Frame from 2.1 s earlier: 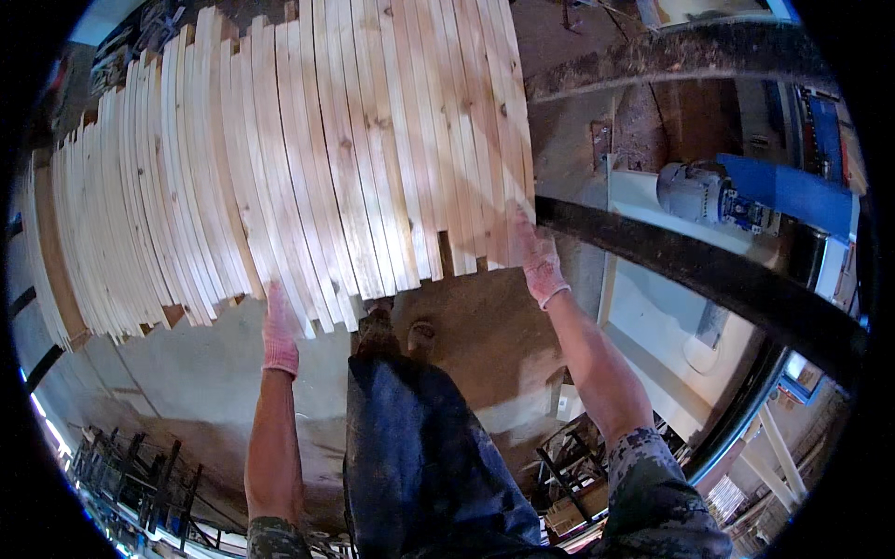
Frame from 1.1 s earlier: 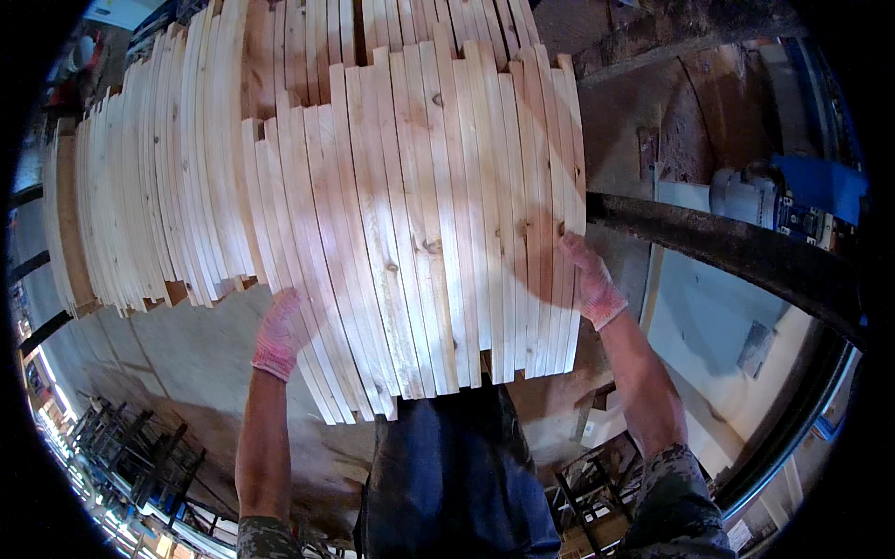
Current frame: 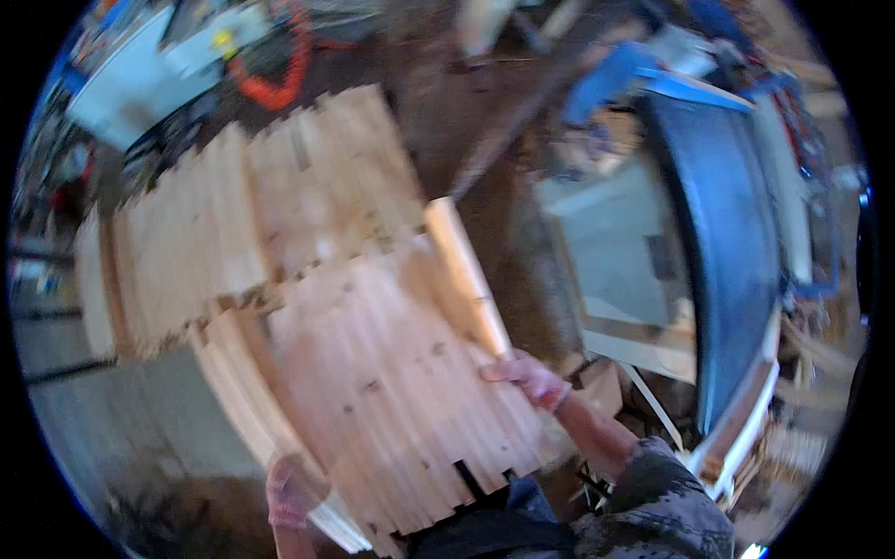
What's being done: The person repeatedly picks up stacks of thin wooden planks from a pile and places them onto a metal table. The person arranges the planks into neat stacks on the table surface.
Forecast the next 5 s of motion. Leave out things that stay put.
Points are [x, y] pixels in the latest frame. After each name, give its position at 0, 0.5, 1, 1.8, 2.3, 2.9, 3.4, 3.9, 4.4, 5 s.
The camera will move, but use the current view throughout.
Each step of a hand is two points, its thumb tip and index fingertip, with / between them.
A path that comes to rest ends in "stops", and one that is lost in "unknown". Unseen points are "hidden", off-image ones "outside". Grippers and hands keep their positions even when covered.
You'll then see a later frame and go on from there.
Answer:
bundle of wooden planks: [380, 384] [402, 347] [661, 310] [664, 237] [663, 165] [676, 144] [742, 217] stops
small stack of wooden planks: hidden [725, 384] [725, 384] [725, 384] [725, 384] [725, 384] [703, 390] [730, 274] [766, 362] [766, 362]
left hand: [277, 462]/[292, 453] [188, 388]/[201, 375] [400, 233]/[414, 223] [601, 178]/[578, 164] [578, 145]/[584, 99] [578, 80]/[585, 53] [525, 338]/[516, 331] [478, 367]/[473, 351] [370, 442]/[367, 436] [350, 442]/[349, 445]
right hand: [486, 375]/[473, 361] [488, 360]/[475, 320] [630, 370]/[618, 343] [656, 348]/[642, 339] [663, 257]/[637, 269] [680, 289]/[679, 298] [672, 408]/[660, 407] [656, 275]/[648, 280] [683, 347]/[679, 333] [511, 374]/[508, 376]

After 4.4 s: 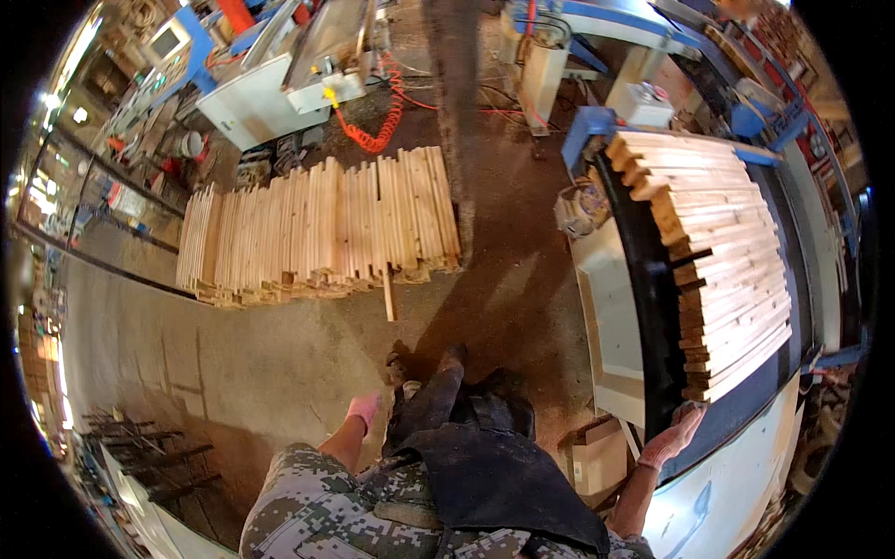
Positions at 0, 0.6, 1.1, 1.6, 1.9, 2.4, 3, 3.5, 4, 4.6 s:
bundle of wooden planks: [301, 224] [301, 224] [301, 224] [301, 224] [307, 206] [317, 201] [316, 183] [316, 187] [305, 226] [392, 242]
left hand: [382, 402]/[383, 398] [367, 404]/[365, 409] [353, 428]/[354, 433] [321, 342]/[320, 348] [309, 325]/[309, 335] [334, 349]/[329, 366] [285, 293]/[293, 297] [287, 282]/[300, 285] [270, 325]/[280, 329] [306, 205]/[318, 207]
right hand: [699, 413]/[702, 403] [525, 380]/[523, 384] [469, 342]/[470, 348] [434, 309]/[448, 305] [433, 301]/[448, 299] [464, 284]/[481, 290] [444, 214]/[462, 203] [426, 229]/[445, 233] [415, 308]/[430, 301] [426, 308]/[461, 290]

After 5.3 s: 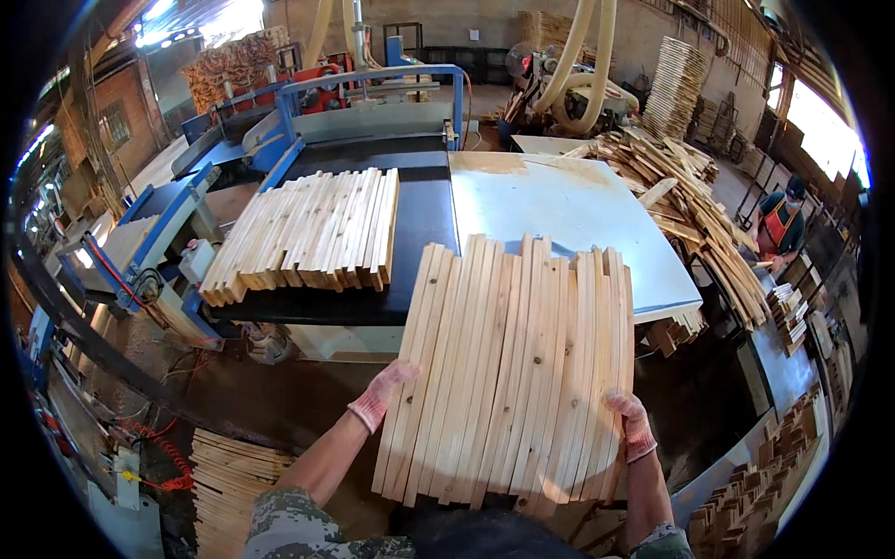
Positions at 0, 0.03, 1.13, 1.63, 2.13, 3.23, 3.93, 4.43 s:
bundle of wooden planks: [515, 370] [518, 366] [479, 269] [460, 276] hidden hidden hidden hidden
small stack of wooden planks: hidden hidden hidden hidden [547, 265] [559, 255] [542, 243] [513, 235]
single wooden plank: hidden hidden hidden hidden [441, 249] [480, 249] [500, 253] [460, 244]
left hand: [408, 368]/[414, 365] [414, 360]/[420, 358] [458, 276]/[430, 254] [464, 270]/[433, 266] [519, 292]/[505, 280] [174, 282]/[161, 269] [361, 333]/[368, 314] [435, 280]/[427, 257]
right hand: [616, 399]/[601, 391] [618, 393]/[604, 385] [533, 249]/[531, 258] [521, 252]/[529, 259] [582, 252]/[599, 238] [491, 261]/[504, 243] [516, 267]/[532, 244] [555, 246]/[578, 247]

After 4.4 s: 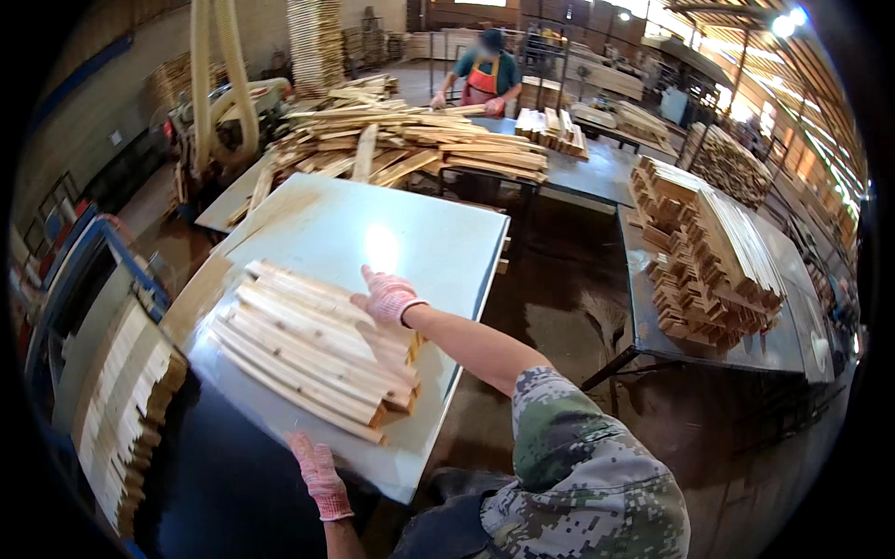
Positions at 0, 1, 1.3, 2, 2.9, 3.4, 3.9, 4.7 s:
small stack of wooden planks: [319, 342] [387, 345] [396, 312] [302, 530] outside stops
left hand: [321, 447]/[289, 433] [399, 395]/[362, 391] [400, 339]/[361, 347] [330, 521]/[289, 523] [589, 456]/[588, 452] [583, 450]/[583, 449] [510, 471]/[512, 461] [561, 537]/[567, 520]
right hand: [356, 299]/[371, 272] [402, 285]/[415, 291] [411, 245]/[423, 257] [327, 446]/[332, 424] [296, 467]/[270, 452] [466, 360]/[472, 354] [486, 426]/[469, 416] [387, 546]/[349, 547]

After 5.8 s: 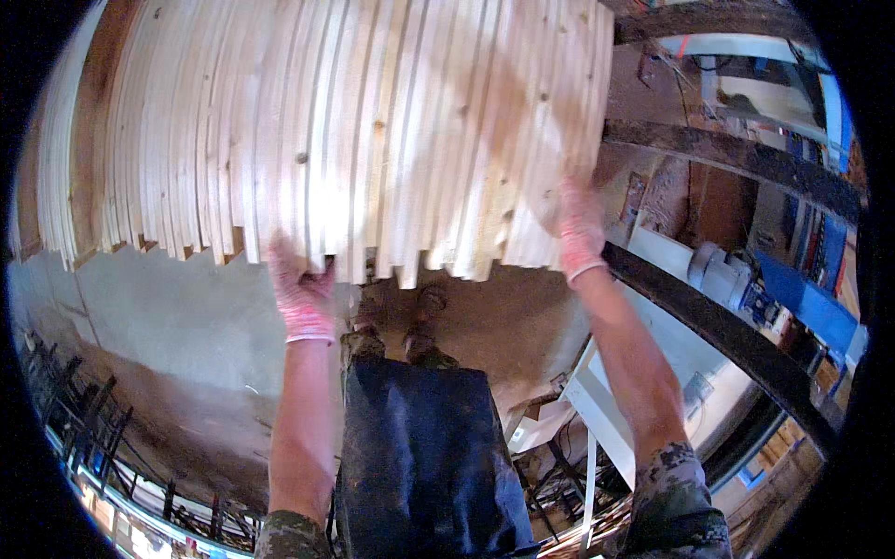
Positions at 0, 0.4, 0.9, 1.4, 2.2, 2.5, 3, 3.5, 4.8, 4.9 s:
bundle of wooden planks: [427, 133] [409, 176] [411, 173] [406, 181] [402, 163] [346, 130] [279, 63] [565, 51] [625, 367] [634, 353]
left hand: [269, 253]/[284, 237] [247, 341]/[262, 325] [249, 266]/[262, 254] [238, 273]/[250, 266] [191, 243]/[209, 235] [126, 267]/[164, 244] [91, 211]/[105, 207] outside/[187, 0] [662, 270]/[635, 256] [670, 263]/[647, 239]
right hand: [564, 179]/[565, 188] [523, 272]/[527, 268] [554, 247]/[536, 249] [546, 250]/[526, 245] [518, 257]/[495, 243] [484, 254]/[465, 219] [475, 277]/[476, 160] [566, 346]/[600, 263] [544, 441]/[541, 432] [554, 437]/[551, 428]

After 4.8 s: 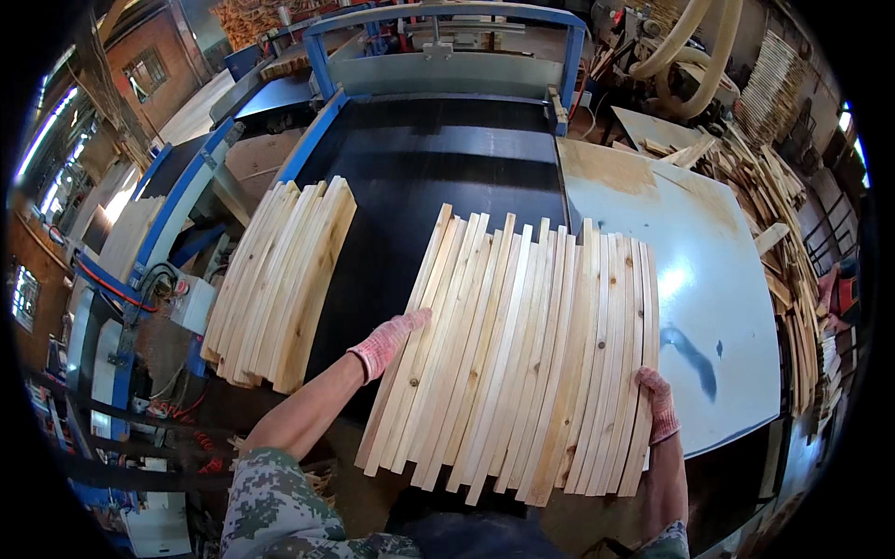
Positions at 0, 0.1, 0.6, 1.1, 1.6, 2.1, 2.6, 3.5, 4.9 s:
bundle of wooden planks: [520, 356] [508, 346] [463, 304] [436, 279] [375, 235] [375, 235] [375, 235] [375, 235] hidden
left hand: [427, 312]/[433, 321] [421, 299]/[418, 306] [385, 319]/[346, 279] [352, 285]/[325, 256] [285, 339]/[282, 319] [370, 458]/[373, 455] [392, 543]/[399, 544] outside outside
right hand: [645, 373]/[637, 374] [643, 362]/[634, 363] [571, 303]/[560, 303] [532, 281]/[531, 289] [441, 380]/[456, 346] [482, 466]/[483, 467] [548, 520]/[547, 517] [493, 460]/[501, 459] [404, 513]/[411, 495]

